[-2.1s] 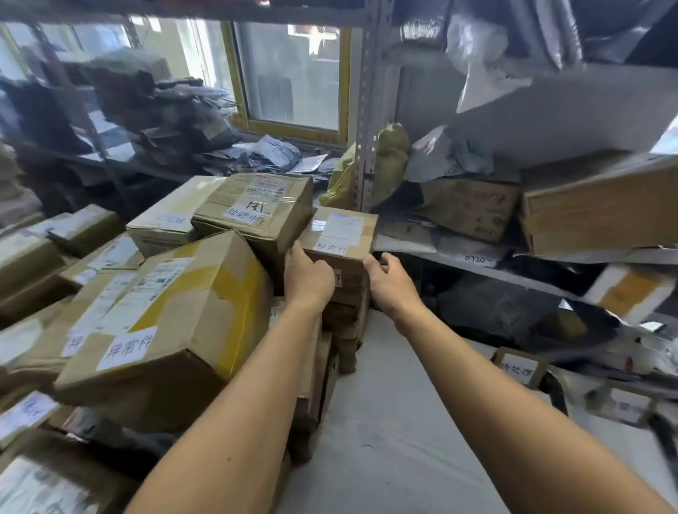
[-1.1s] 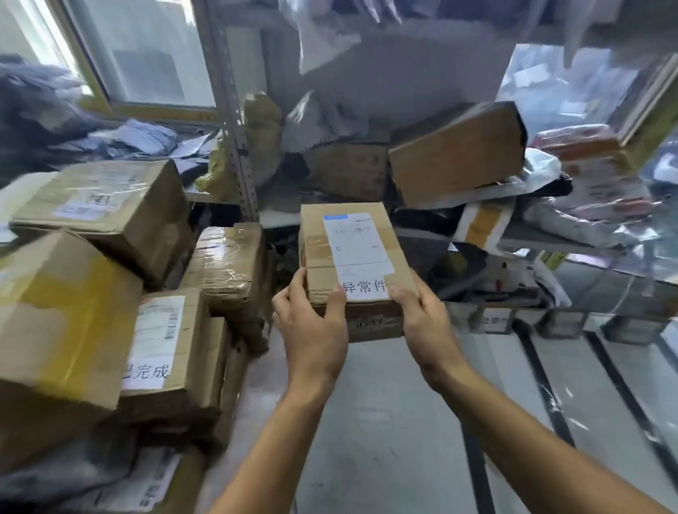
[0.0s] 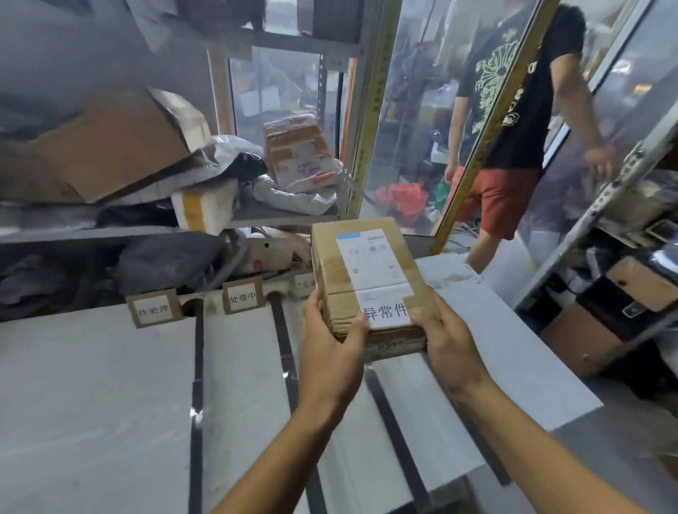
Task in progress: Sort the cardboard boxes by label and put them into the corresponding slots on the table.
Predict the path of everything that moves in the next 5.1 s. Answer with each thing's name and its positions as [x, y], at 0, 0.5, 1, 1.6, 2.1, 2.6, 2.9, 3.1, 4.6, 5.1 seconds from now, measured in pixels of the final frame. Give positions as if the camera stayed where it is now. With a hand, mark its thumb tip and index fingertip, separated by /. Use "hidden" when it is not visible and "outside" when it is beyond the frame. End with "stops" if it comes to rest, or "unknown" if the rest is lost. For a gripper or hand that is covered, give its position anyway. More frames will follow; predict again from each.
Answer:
small brown box with blue-white label (异常件): [371, 283] [435, 279] [406, 285] [398, 292] [397, 291] [397, 302] stops
left hand: [363, 312]/[330, 281] [437, 292]/[416, 280] [418, 301]/[390, 297] [407, 318]/[380, 304] [416, 316]/[383, 298] [391, 269]/[381, 264] [328, 257]/[319, 247] [226, 262]/[219, 248] unknown
right hand: [413, 310]/[399, 285] [460, 279]/[456, 284] [432, 293]/[429, 296] [424, 302]/[425, 305] [421, 310]/[415, 301] [404, 273]/[402, 261] [343, 254]/[345, 236] [246, 261]/[252, 239] unknown

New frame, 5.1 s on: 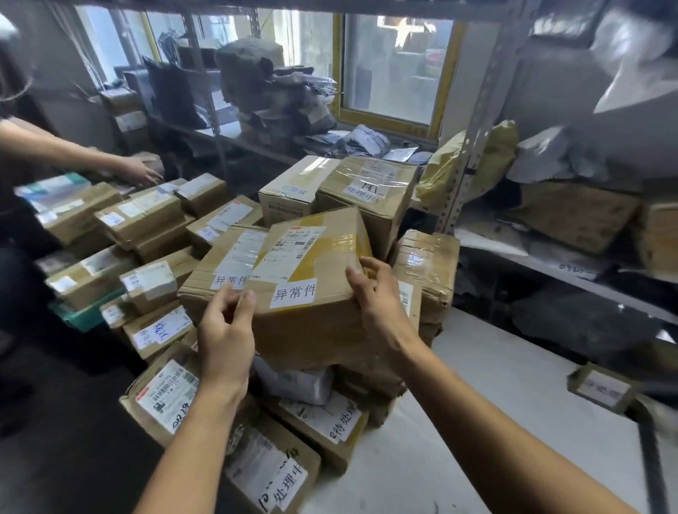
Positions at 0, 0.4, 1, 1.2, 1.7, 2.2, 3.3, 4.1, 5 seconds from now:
large brown box with yellow tape (异常件): [309, 284] [298, 281] [404, 319] outside hidden hidden hidden hidden outside
left hand: [250, 289]/[229, 275] [259, 288]/[271, 279] [306, 337]/[308, 304] [473, 394]/[448, 338] outside unknown
right hand: [349, 263]/[355, 252] [342, 266]/[360, 244] [455, 341]/[436, 270] outside/[601, 323] unknown

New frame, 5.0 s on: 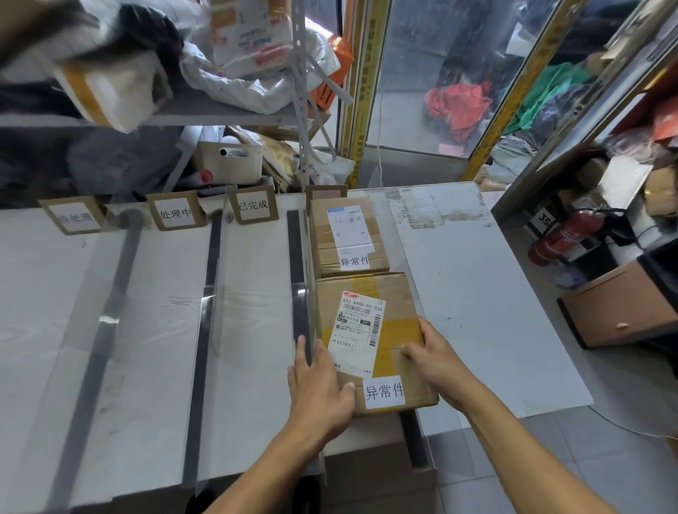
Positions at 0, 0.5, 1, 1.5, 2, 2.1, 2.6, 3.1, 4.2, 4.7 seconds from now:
small narrow brown box (已完成): hidden hidden hidden outside outside outside outside outside [106, 267] [239, 230]
left hand: [350, 377]/[318, 334] [360, 361]/[324, 304] [328, 327]/[296, 283] [9, 285]/outside outside outside outside outside [67, 292]/[51, 244] [189, 228]/[180, 204]
right hand: [402, 342]/[395, 320] [403, 336]/[416, 300] [358, 306]/[376, 267] [19, 279]/[47, 209] outside outside outside outside [84, 308]/[96, 275] [257, 250]/[274, 238]

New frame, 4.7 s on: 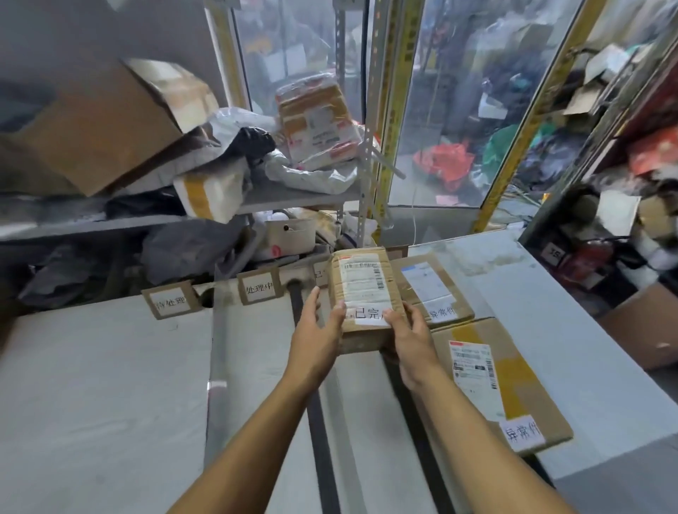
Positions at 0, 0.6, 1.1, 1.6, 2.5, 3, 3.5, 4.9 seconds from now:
small narrow brown box (已完成): [364, 297] [352, 305] [354, 310] stops
small brown box (已完成): outside outside outside outside outside outside outside [391, 362]
left hand: [342, 300]/[317, 281] [315, 286]/[307, 274] [312, 291]/[305, 279] [234, 291]/[232, 274] outside outside outside [309, 366]/[305, 340]
right hand: [382, 312]/[390, 300] [366, 316]/[364, 310] [369, 318]/[375, 314] [269, 281]/[284, 254] outside outside outside [418, 388]/[413, 384]

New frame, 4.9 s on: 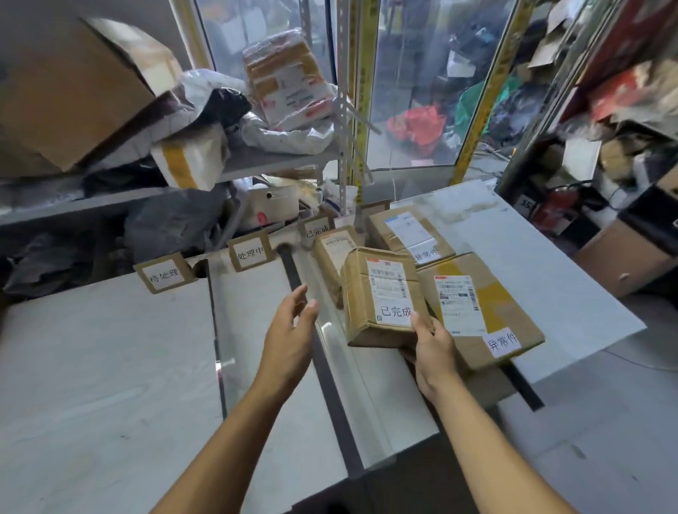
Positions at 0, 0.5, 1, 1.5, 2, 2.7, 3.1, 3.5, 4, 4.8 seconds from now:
small brown box (已完成): [383, 298] [375, 328] stops
white box (异常件): outside outside outside outside outside outside outside outside outside [112, 337]
left hand: [311, 299]/[304, 280] [327, 304]/[320, 288] [324, 309]/[318, 293] [326, 310]/[320, 294] [256, 307]/[253, 290] outside outside outside outside [69, 391]/[40, 376]
right hand: [410, 315]/[405, 314] [397, 333]/[397, 329] [396, 342]/[419, 341] [399, 345]/[396, 354] [281, 304]/[280, 303] outside outside outside outside [122, 377]/[115, 363]

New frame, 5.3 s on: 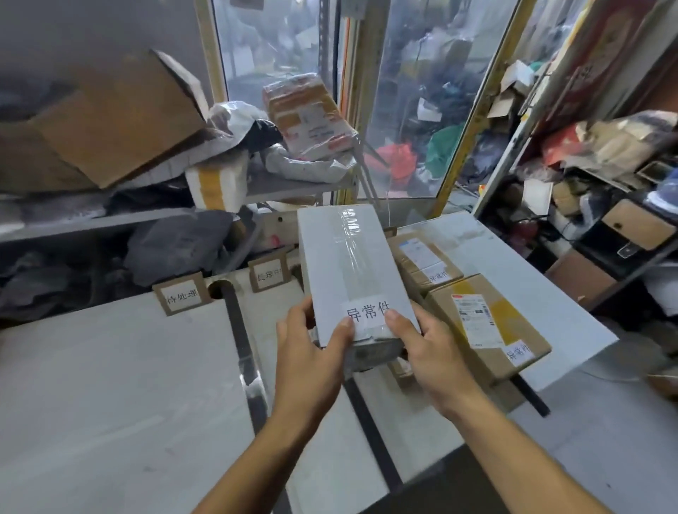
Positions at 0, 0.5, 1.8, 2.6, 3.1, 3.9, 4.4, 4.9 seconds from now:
white box (异常件): [352, 281] [447, 195] [442, 222] hidden hidden hidden hidden hidden
left hand: [346, 316]/[323, 295] [450, 215]/[429, 209] [435, 223]/[404, 217] outside outside unknown
right hand: [386, 310]/[375, 300] [471, 208]/[462, 211] [467, 213]/[469, 201] outside outside outside outside outside/[19, 470]

